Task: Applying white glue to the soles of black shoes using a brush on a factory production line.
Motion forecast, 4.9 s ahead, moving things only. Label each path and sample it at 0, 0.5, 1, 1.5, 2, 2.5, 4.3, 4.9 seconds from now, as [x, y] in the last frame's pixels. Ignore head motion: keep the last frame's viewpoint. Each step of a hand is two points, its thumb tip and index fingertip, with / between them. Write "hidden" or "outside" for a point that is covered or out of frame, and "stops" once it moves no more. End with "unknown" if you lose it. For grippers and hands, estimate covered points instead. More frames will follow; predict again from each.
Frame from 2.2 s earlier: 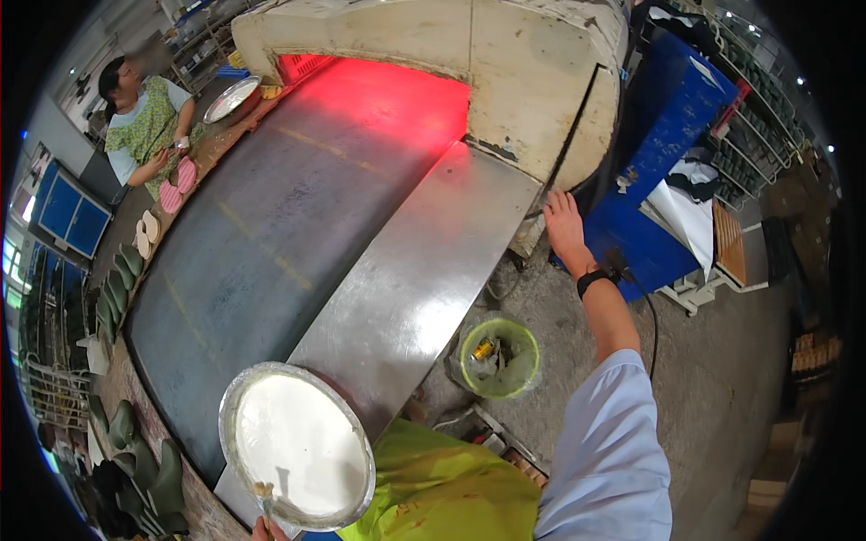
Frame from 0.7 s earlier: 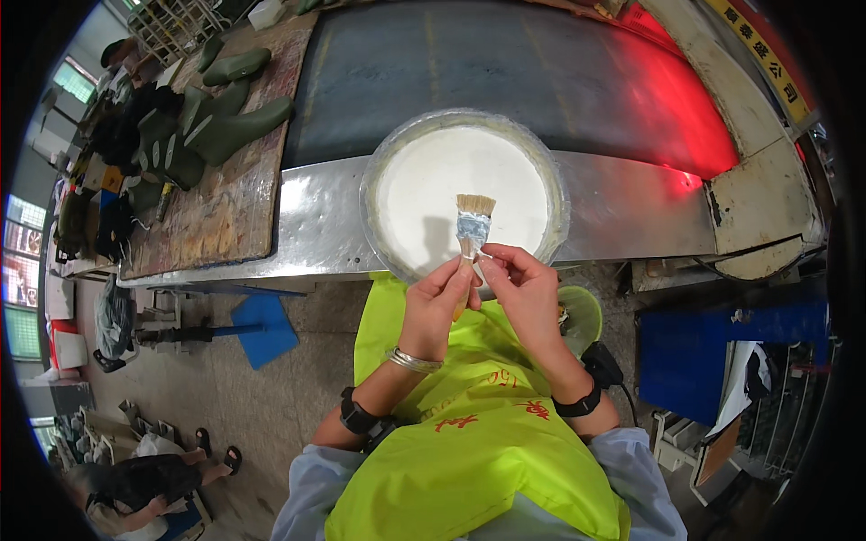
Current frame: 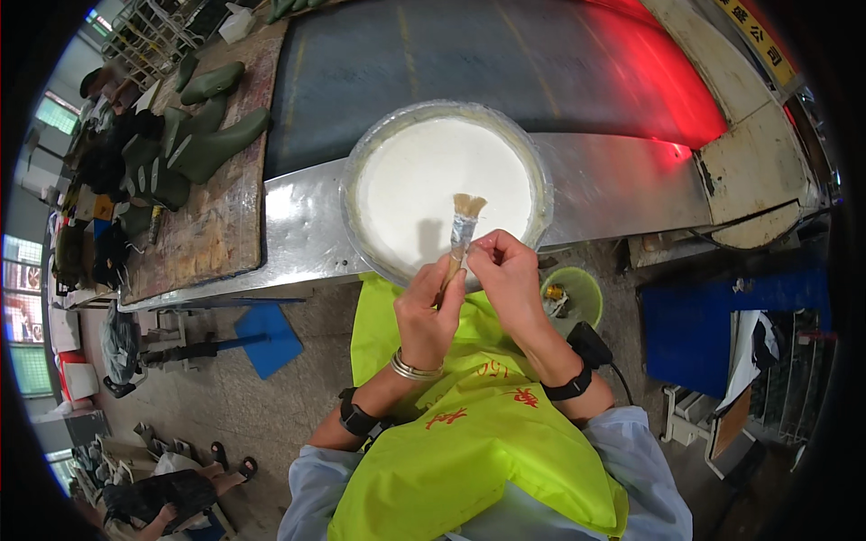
wooden-handled glue brush: [459, 245] [458, 243] [456, 244] [465, 249] [479, 256] [500, 271] [531, 274] [524, 263]
strip of dried white glue: [467, 235] [471, 241] [487, 238] [496, 230] [523, 221] [576, 200] [565, 256] [622, 262]
left hand: [456, 278]/[451, 255] [455, 273]/[449, 255] [457, 271]/[453, 254] [467, 273]/[467, 259] [474, 281]/[471, 264] [486, 294]/[484, 276] [522, 288]/[526, 272] [507, 283]/[513, 267]
right hand: [469, 253]/[470, 254] [473, 252]/[473, 253] [507, 245]/[506, 243] [510, 237]/[509, 234] [564, 198]/[556, 197] [627, 165]/[616, 169] [579, 279]/[578, 260] [617, 265]/[621, 258]

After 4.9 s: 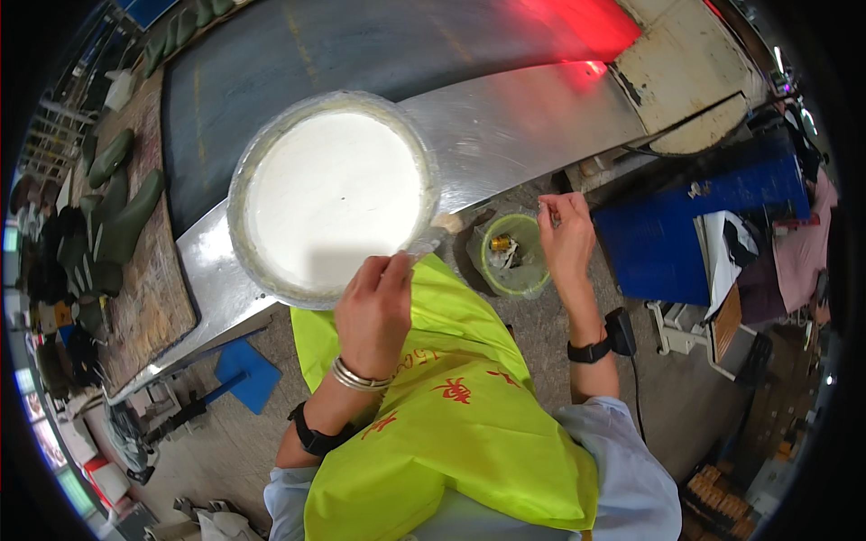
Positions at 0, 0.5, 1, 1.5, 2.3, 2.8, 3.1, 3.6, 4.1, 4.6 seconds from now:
wooden-handled glue brush: [418, 249] [426, 240] [405, 235] [356, 231] [381, 234] [405, 232] [390, 231] [380, 229] [374, 228] [388, 221]
strip of dried white glue: [545, 206] [543, 256] hidden hidden hidden hidden hidden hidden hidden hidden
left hand: [406, 275]/[406, 257] [407, 269]/[406, 250] [391, 261]/[395, 248] [336, 255]/[367, 268] [380, 272]/[375, 238] [397, 275]/[391, 233] [387, 278]/[380, 234] [374, 269]/[380, 237] [373, 268]/[375, 236] [381, 269]/[392, 243]
right hand: [541, 210]/[543, 201] [547, 238]/[546, 241] [492, 237]/[486, 221] [397, 247]/[394, 235] [395, 244]/[400, 238] [396, 240]/[388, 241] [399, 240]/[380, 229] [394, 237]/[389, 233] [389, 238]/[384, 239] [409, 227]/[406, 223]

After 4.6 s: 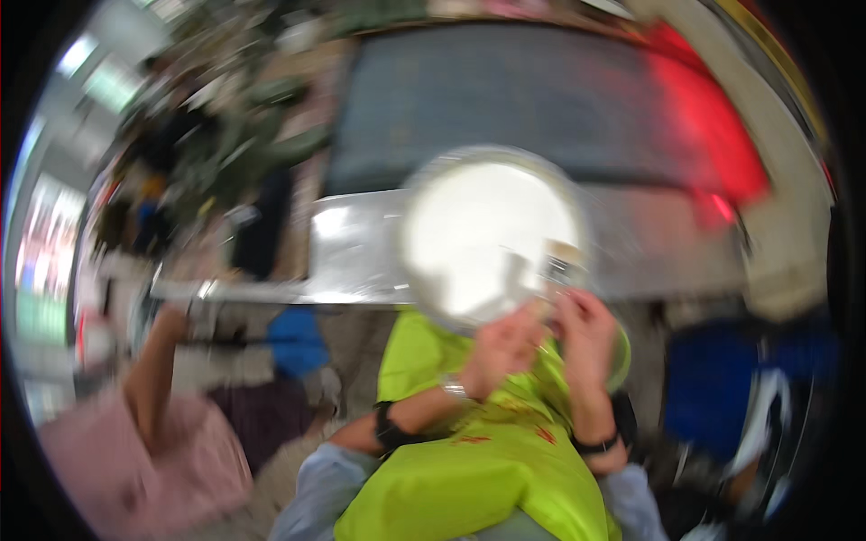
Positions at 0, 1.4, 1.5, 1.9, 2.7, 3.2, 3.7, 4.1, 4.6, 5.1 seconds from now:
wooden-handled glue brush: [552, 287] [570, 303] [555, 294] [500, 293] [618, 267] [588, 250] [602, 270] [585, 267] [596, 283] [583, 287]
black shoe with white sole: [264, 220] [264, 220] [264, 220] [264, 220] [281, 223] [309, 238] [302, 232] [302, 228] [307, 220] [303, 218]
left hand: [532, 322]/[543, 305] [553, 327]/[565, 298] [534, 319]/[544, 291] [475, 326]/[478, 288] [272, 233]/[245, 235] [284, 245]/[267, 248] [315, 222]/[280, 194] [298, 206]/[286, 204] [288, 174]/[283, 183] [293, 238]/[282, 214]
right hand: [564, 299]/[560, 295] [617, 306]/[616, 310] [626, 315]/[624, 311] [514, 332]/[495, 298] [621, 264]/[614, 255] [592, 248]/[583, 241] [607, 266]/[597, 270] [593, 261]/[584, 261] [600, 277]/[592, 275] [585, 287]/[577, 284]

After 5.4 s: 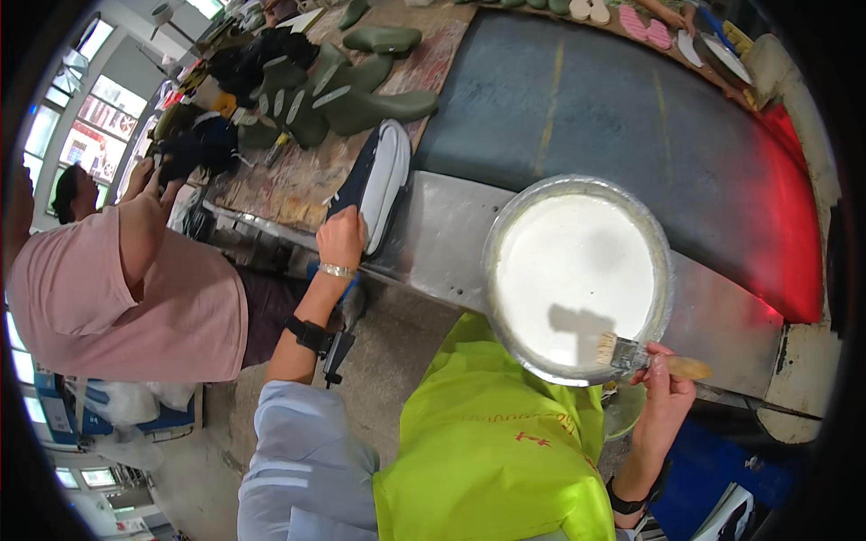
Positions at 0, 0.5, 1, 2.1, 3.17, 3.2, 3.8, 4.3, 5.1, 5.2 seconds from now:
wooden-handled glue brush: [649, 360] [634, 347] [638, 350] [646, 266] [648, 260] [648, 259] [652, 266] [601, 244] [580, 311] [571, 352]
black shoe with white sole: [374, 187] [375, 197] [378, 220] [503, 353] [438, 327] [437, 327] [501, 343] [530, 357] stops
left hand: [357, 216]/[352, 218] [394, 208]/[347, 169] [378, 216]/[360, 201] [468, 389]/[489, 348] [377, 308]/[433, 290] [374, 305]/[434, 287] [453, 315]/[494, 318] [485, 332]/[518, 328] [499, 340]/[526, 332] [508, 342]/[526, 337]
right hand: [652, 358]/[645, 352] [640, 345]/[632, 341] [644, 349]/[637, 345] [640, 261]/[634, 264] [641, 258]/[637, 256] [647, 256]/[640, 254] [650, 262]/[640, 261] [596, 248]/[588, 241] [566, 321]/[565, 308] [565, 346]/[562, 337]

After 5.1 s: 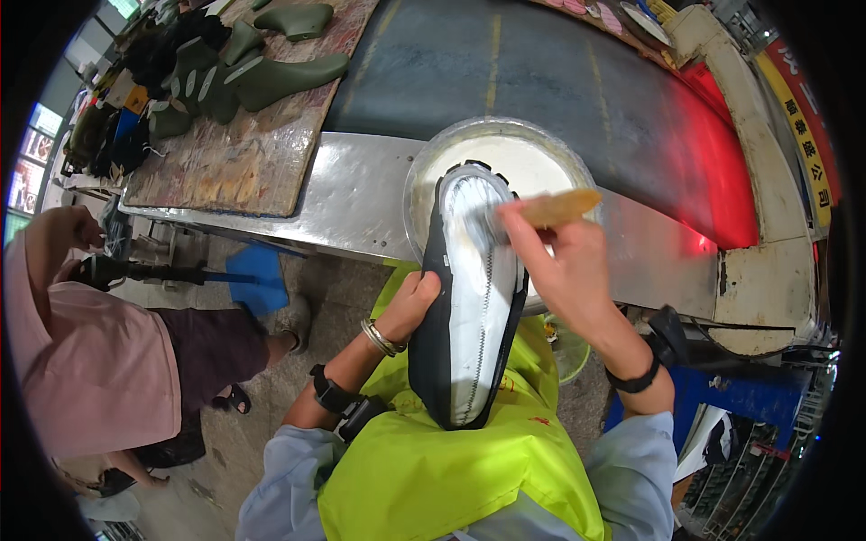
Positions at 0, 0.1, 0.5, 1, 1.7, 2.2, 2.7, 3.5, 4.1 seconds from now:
wooden-handled glue brush: [521, 216] [520, 261] [534, 141] [554, 269] [514, 305] [531, 219] [569, 190] [535, 263] [480, 196]
black shoe with white sole: [470, 293] [467, 293] [478, 301] [464, 291] [411, 241] [333, 293] [363, 298] [400, 204] [422, 226]
left hand: [436, 275]/[461, 269] [446, 278]/[462, 275] [442, 281]/[464, 278] [426, 276]/[451, 279] [363, 227]/[385, 235] [256, 277]/[299, 253] [305, 284]/[352, 266] [378, 212]/[378, 202] [371, 217]/[409, 203]
right hand: [509, 226]/[505, 217] [513, 253]/[507, 249] [530, 136]/[521, 137] [550, 274]/[554, 269] [511, 312]/[516, 304] [522, 218]/[527, 219] [560, 187]/[557, 185] [528, 264]/[534, 260] [491, 185]/[468, 191]

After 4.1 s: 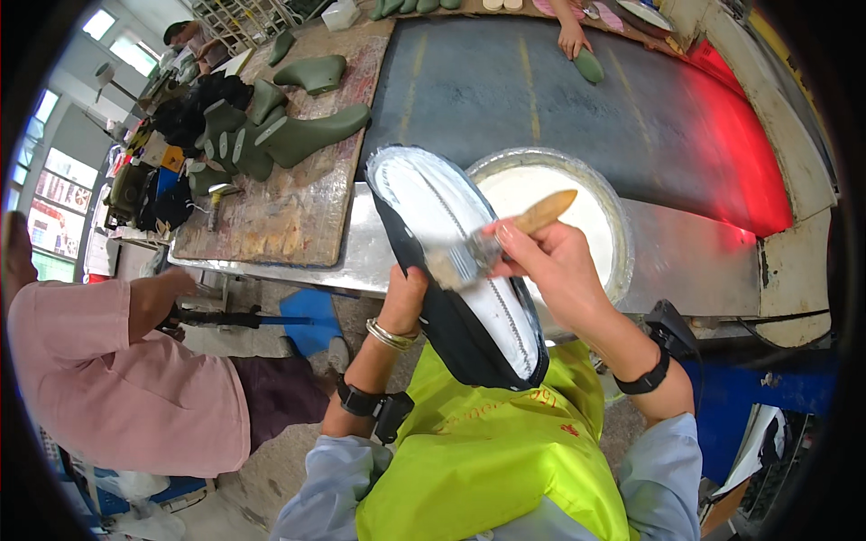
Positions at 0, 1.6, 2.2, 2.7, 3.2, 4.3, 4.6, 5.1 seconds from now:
wooden-handled glue brush: [498, 239] [547, 286] [558, 310] [547, 240] [575, 312] [565, 280] [578, 314] [721, 244]
black shoe with white sole: [455, 268] [436, 251] [427, 248] [458, 254] [446, 244] [441, 235] [431, 229] [552, 50]
left hand: [405, 266]/[441, 246] [395, 243]/[415, 232] [373, 247]/[403, 218] [426, 245]/[435, 240] [436, 237]/[435, 224] [422, 232]/[424, 231] [401, 210]/[408, 205] outside/[541, 26]
right hand: [505, 229]/[487, 235] [541, 289]/[530, 283] [554, 320]/[548, 316] [539, 254]/[541, 243] [570, 316]/[567, 311] [559, 291]/[559, 282] [567, 321]/[557, 312] [719, 249]/[716, 239]

